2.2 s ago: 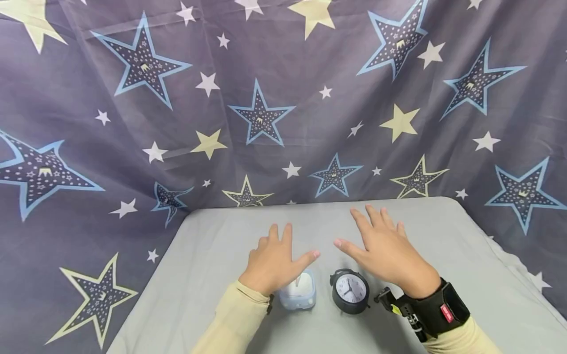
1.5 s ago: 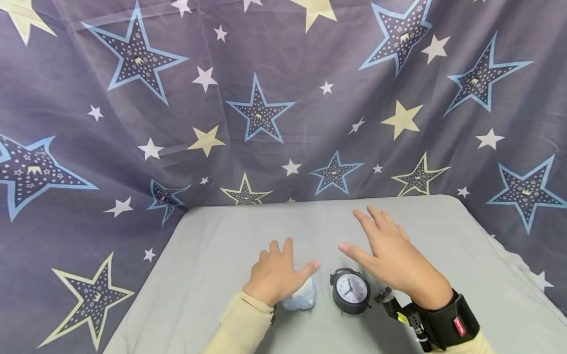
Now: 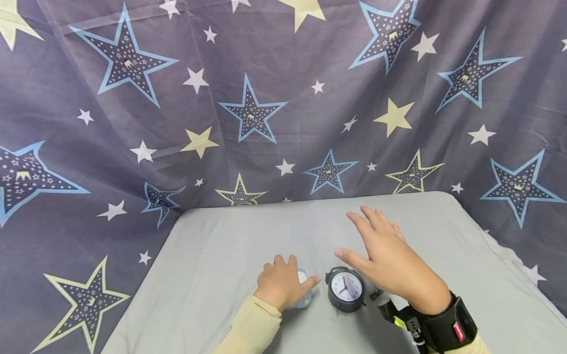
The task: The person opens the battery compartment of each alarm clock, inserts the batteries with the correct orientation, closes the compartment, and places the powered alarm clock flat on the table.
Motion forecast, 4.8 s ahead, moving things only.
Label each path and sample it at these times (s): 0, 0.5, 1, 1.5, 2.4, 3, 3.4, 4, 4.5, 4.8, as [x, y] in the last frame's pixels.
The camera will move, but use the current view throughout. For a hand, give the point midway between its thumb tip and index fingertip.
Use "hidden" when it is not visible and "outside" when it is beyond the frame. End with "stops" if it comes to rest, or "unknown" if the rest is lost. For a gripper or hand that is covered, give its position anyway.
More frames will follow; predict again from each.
light blue square alarm clock: [298, 289] [298, 289] [297, 289] [298, 290] [296, 286] [296, 281] [297, 279] [299, 278] [302, 274] [302, 273]

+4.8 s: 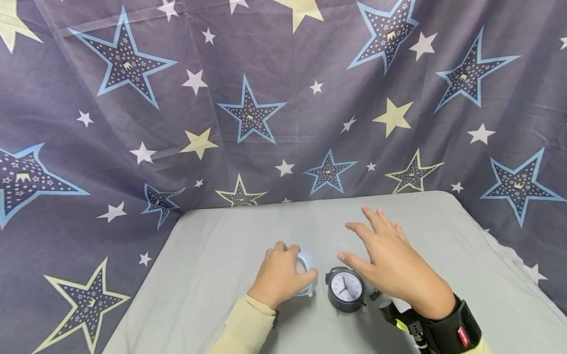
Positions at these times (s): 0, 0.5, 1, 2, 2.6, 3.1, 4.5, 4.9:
light blue square alarm clock: [301, 273] [304, 272] [305, 272] [305, 279] [304, 283] [304, 285] [298, 286] [298, 286]
light blue battery cover: hidden hidden hidden [316, 279] [315, 282] [315, 284] [306, 285] [306, 285]
left hand: [300, 259] [302, 260] [301, 264] [298, 276] [296, 283] [296, 286] [291, 286] [290, 286]

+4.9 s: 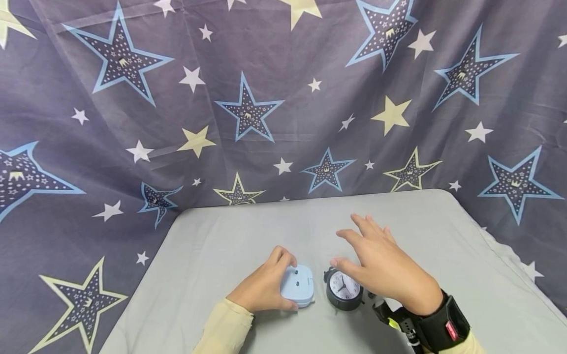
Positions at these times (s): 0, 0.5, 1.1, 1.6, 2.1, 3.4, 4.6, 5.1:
right hand: [327, 246] [325, 253] [321, 258] [320, 268] [311, 272] [301, 281] stops

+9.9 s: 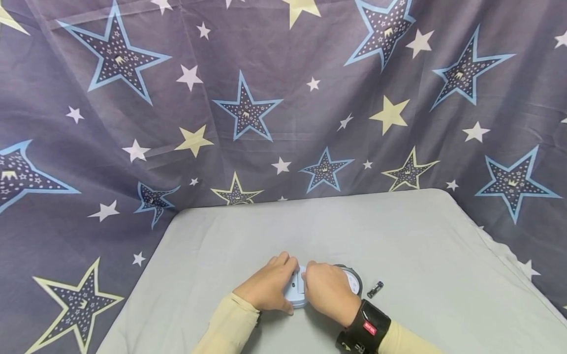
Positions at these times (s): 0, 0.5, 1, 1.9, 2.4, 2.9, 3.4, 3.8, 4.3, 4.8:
light blue battery cover: [304, 281] [306, 282] [312, 288] [321, 319] [321, 328] stops
right hand: [299, 276] [305, 275] [311, 280] [320, 309] [319, 317] [322, 323] [324, 324] [322, 323] [316, 307] [306, 284]

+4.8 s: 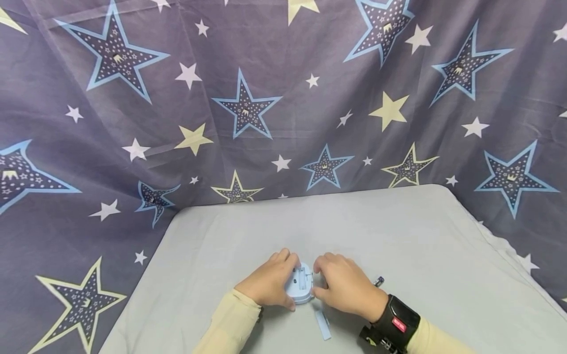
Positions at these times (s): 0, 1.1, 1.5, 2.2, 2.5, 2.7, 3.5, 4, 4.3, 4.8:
left hand: [289, 287] [289, 285] [290, 283] [278, 280] [267, 282] [264, 284] [252, 291] [247, 300] stops

